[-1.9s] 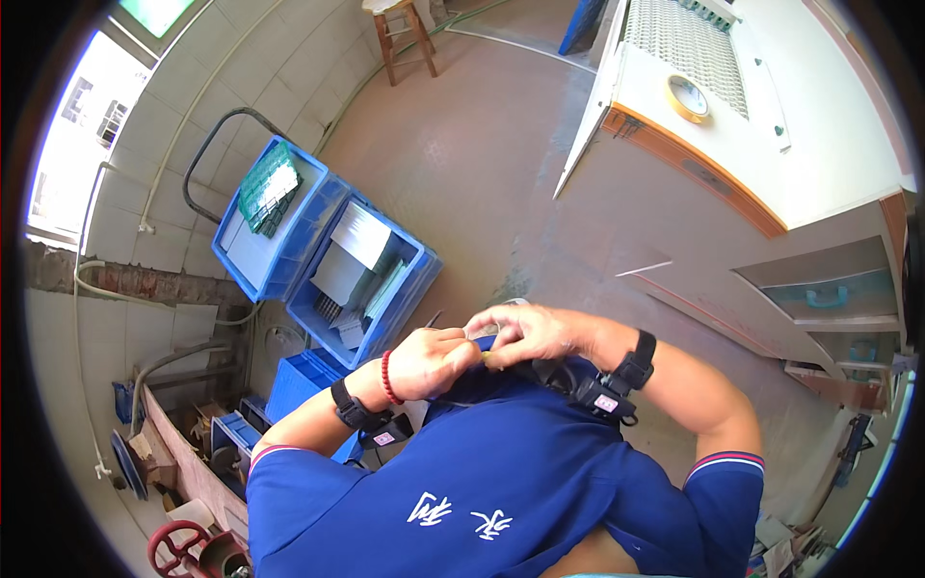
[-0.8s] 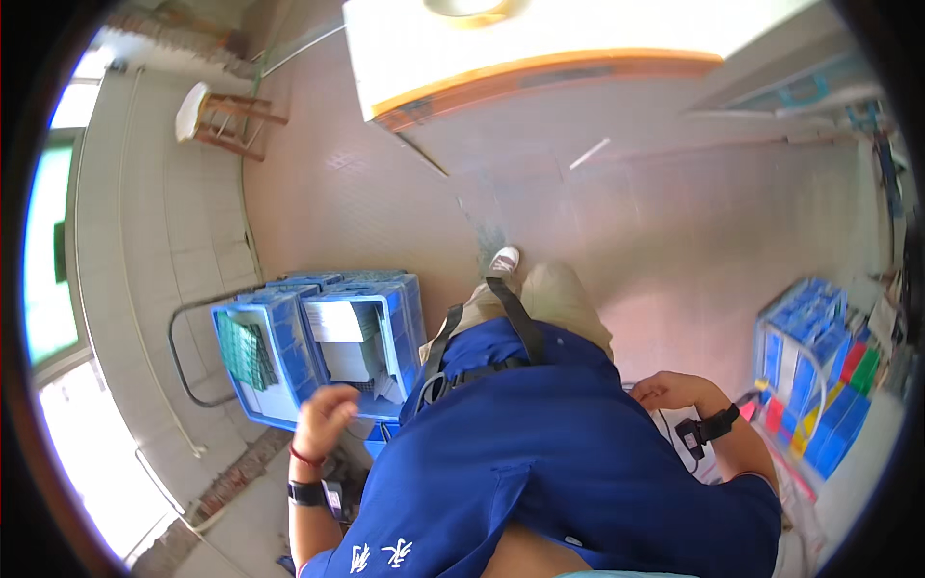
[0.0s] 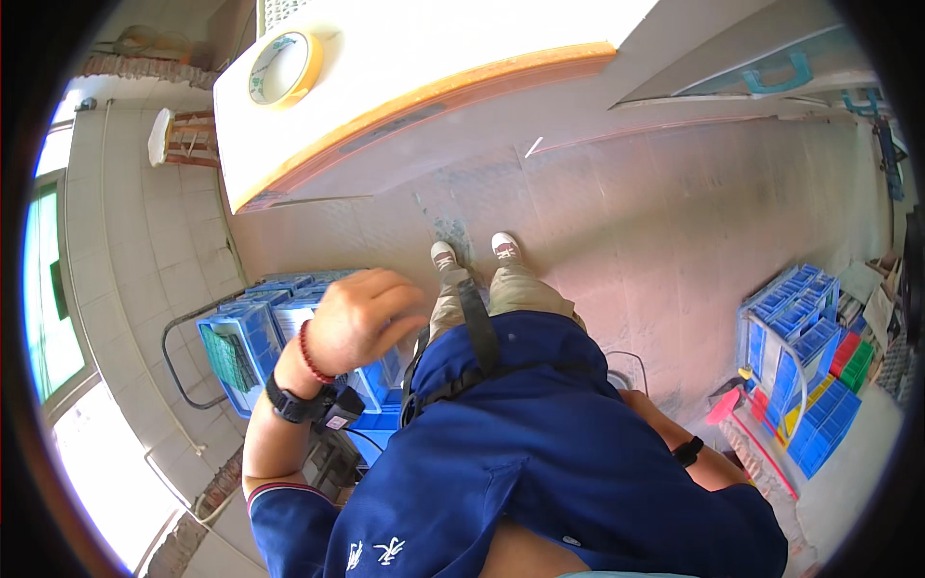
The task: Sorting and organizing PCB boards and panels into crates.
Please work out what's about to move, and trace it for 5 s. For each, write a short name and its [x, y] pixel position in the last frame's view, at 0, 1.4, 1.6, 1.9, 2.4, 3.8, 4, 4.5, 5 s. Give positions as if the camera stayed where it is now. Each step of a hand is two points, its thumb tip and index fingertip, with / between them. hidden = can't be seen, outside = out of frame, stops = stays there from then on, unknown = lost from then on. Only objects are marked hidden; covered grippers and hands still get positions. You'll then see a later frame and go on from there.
left hand: [416, 319]/[414, 301] [580, 262]/[597, 228] [545, 256]/[546, 249] [545, 357]/[564, 345] [541, 429]/[565, 423] [362, 402]/[349, 379] [370, 386]/[347, 367] [456, 369]/[457, 357] [463, 378]/[459, 370]

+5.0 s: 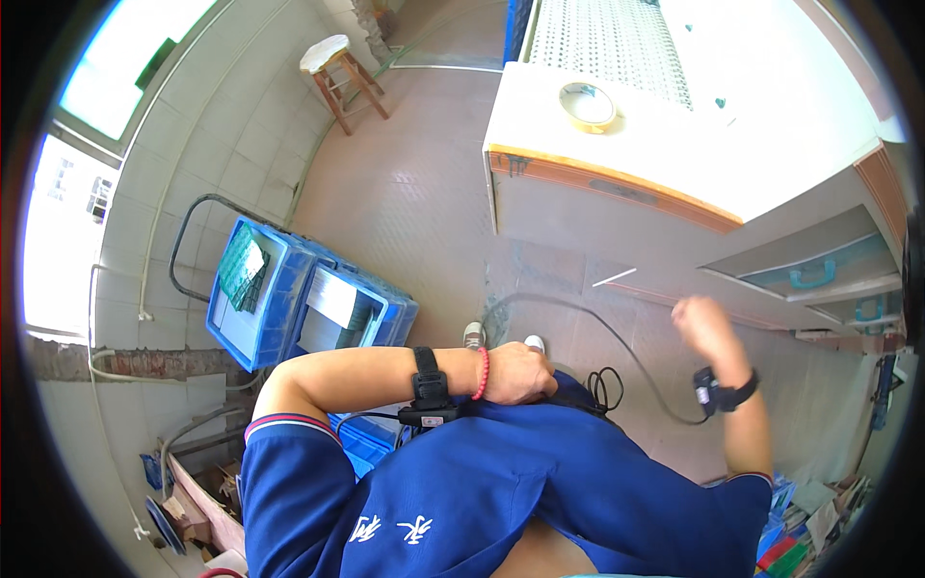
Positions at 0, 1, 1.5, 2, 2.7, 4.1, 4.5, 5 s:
yellow masking tape roll: [588, 105] [554, 336] [526, 324] [516, 324] [520, 331] [499, 339] [503, 344] [511, 341]
strip of masking tape: hidden hidden hidden hidden [541, 367] hidden hidden [519, 264]
left hand: [538, 399]/[535, 391] [521, 382]/[530, 336] [527, 364]/[515, 358] [521, 361]/[514, 359] [521, 359]/[512, 350] [516, 349]/[516, 350] [514, 344]/[517, 349] [517, 345]/[515, 331]
right hand: [673, 320]/[673, 320] [590, 336]/[574, 336] [555, 328]/[549, 306] [550, 331]/[555, 327] [573, 381]/[578, 374] [523, 356]/[521, 335] [517, 349]/[525, 345] [537, 342]/[523, 261]

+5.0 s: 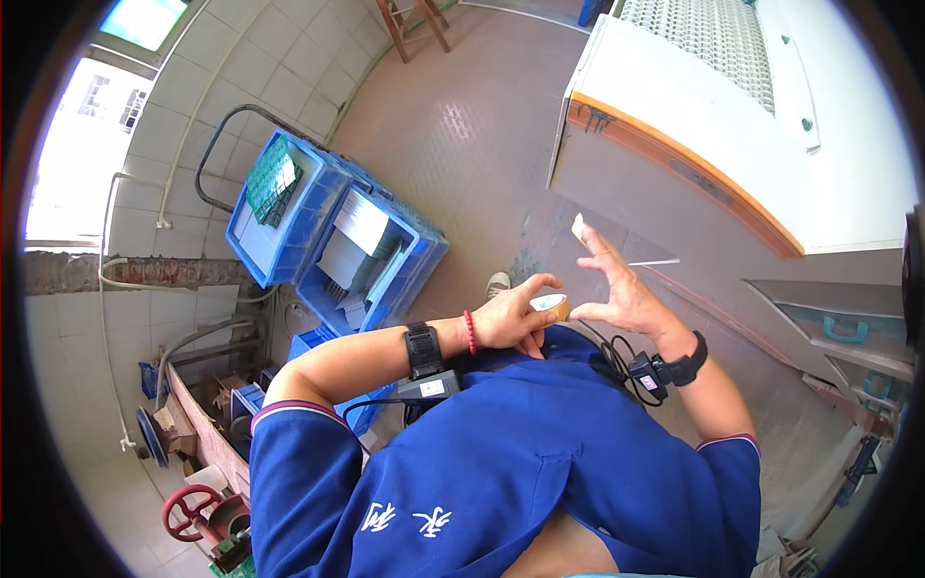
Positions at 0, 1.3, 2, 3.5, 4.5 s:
yellow masking tape roll: [549, 306] [733, 137] [735, 145] stops
strip of masking tape: [580, 227] [747, 85] [653, 274] [588, 298] [571, 307]
left hand: [555, 313]/[555, 296] [544, 371]/[549, 365] [540, 360]/[534, 352] [556, 321]/[552, 313] [556, 331]/[574, 320]
right hand: [577, 314]/[585, 225] [713, 154]/[760, 91] [674, 294]/[672, 254] [576, 324]/[599, 277] [568, 334]/[564, 313]

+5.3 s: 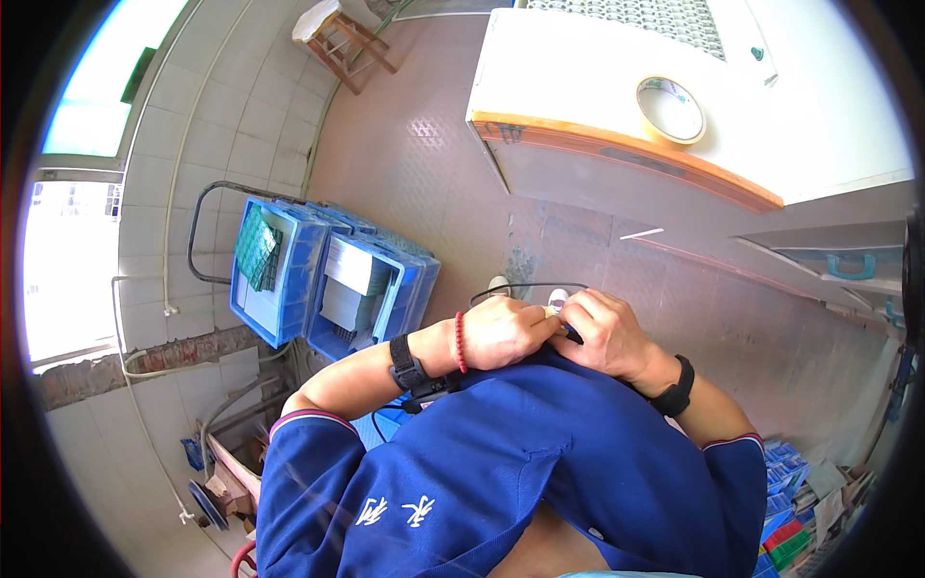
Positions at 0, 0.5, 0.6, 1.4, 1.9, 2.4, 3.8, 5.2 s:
strip of masking tape: [554, 312] hidden hidden hidden hidden hidden hidden [604, 385]
left hand: [542, 342]/[555, 326] [538, 348]/[533, 340] [536, 349]/[531, 340] [536, 330]/[548, 325] [543, 324]/[556, 318] [542, 322]/[553, 318] [537, 358]/[535, 352] [399, 343]/[392, 341]
right hand: [558, 336]/[568, 320] [557, 326]/[555, 310] [556, 328]/[553, 308] [561, 353]/[558, 347] [548, 343]/[545, 330] [553, 341]/[552, 333] [551, 352]/[548, 350] [610, 396]/[605, 386]

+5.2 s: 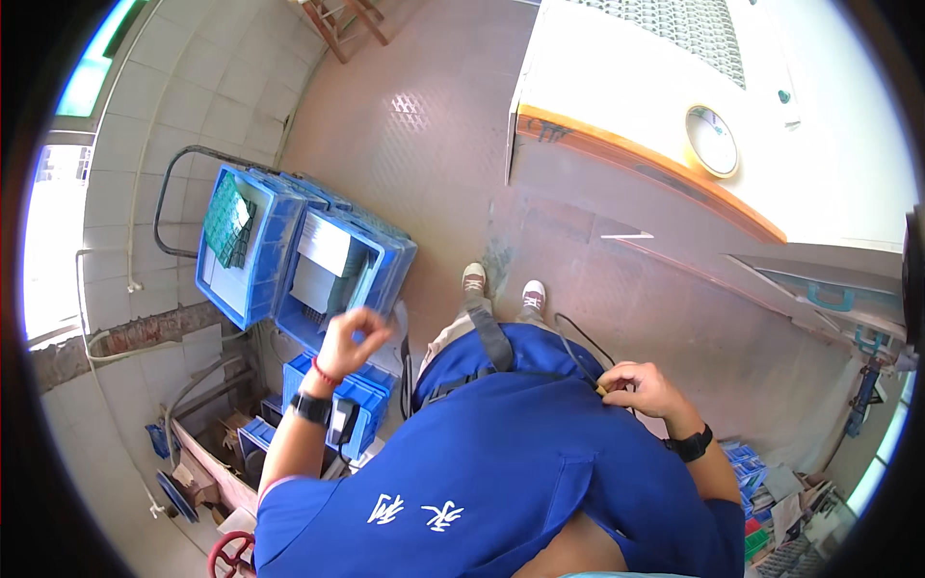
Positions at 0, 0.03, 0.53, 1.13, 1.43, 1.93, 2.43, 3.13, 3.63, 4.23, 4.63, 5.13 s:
yellow masking tape roll: [711, 142] [711, 142] [711, 142] [711, 142] [711, 142] [699, 146] [319, 376] [328, 542] [304, 543] hidden hidden hidden
left hand: [390, 339]/[382, 336] [382, 354]/[377, 352] [405, 456]/[408, 452] [379, 457]/[388, 450] [394, 428]/[406, 424] [404, 296]/[401, 275] [331, 374]/[343, 362] [341, 540]/[344, 543] [307, 460]/[300, 458] [255, 306]/[254, 301] [232, 202]/[234, 200] [273, 156]/[281, 150]
right hand: [607, 401]/[602, 391] [610, 403]/[605, 392] [615, 416]/[616, 402] [608, 448]/[608, 437] [620, 480]/[621, 468] [705, 184]/[707, 155] [374, 359]/[352, 367] [293, 351]/[284, 346] [318, 327]/[314, 317] [314, 190]/[315, 175] [313, 67]/[313, 60] outside

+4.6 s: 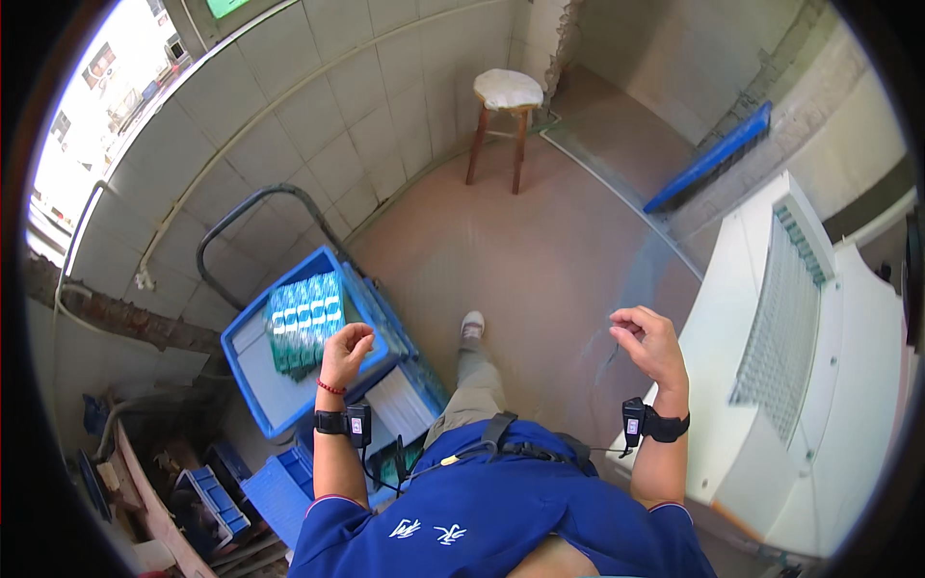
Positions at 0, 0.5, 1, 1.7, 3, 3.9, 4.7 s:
smartphone: hidden hidden hidden [641, 87] [866, 326] [853, 171] hidden
large blue plastic panel: [708, 159] [708, 159] [708, 159] [708, 159] [708, 159] [739, 118] [711, 116]
left hand: [369, 338]/[370, 333] [440, 315]/[452, 314] [499, 236]/[511, 219] [636, 65]/[641, 64] [744, 114]/[741, 116] [738, 111]/[735, 112] [724, 109]/[722, 110]
right hand: [616, 331]/[616, 319] [641, 220]/[643, 219] [674, 180]/[676, 180] [730, 155]/[731, 154] [861, 336]/[863, 346] [807, 170]/[804, 178] [706, 124]/[717, 133]

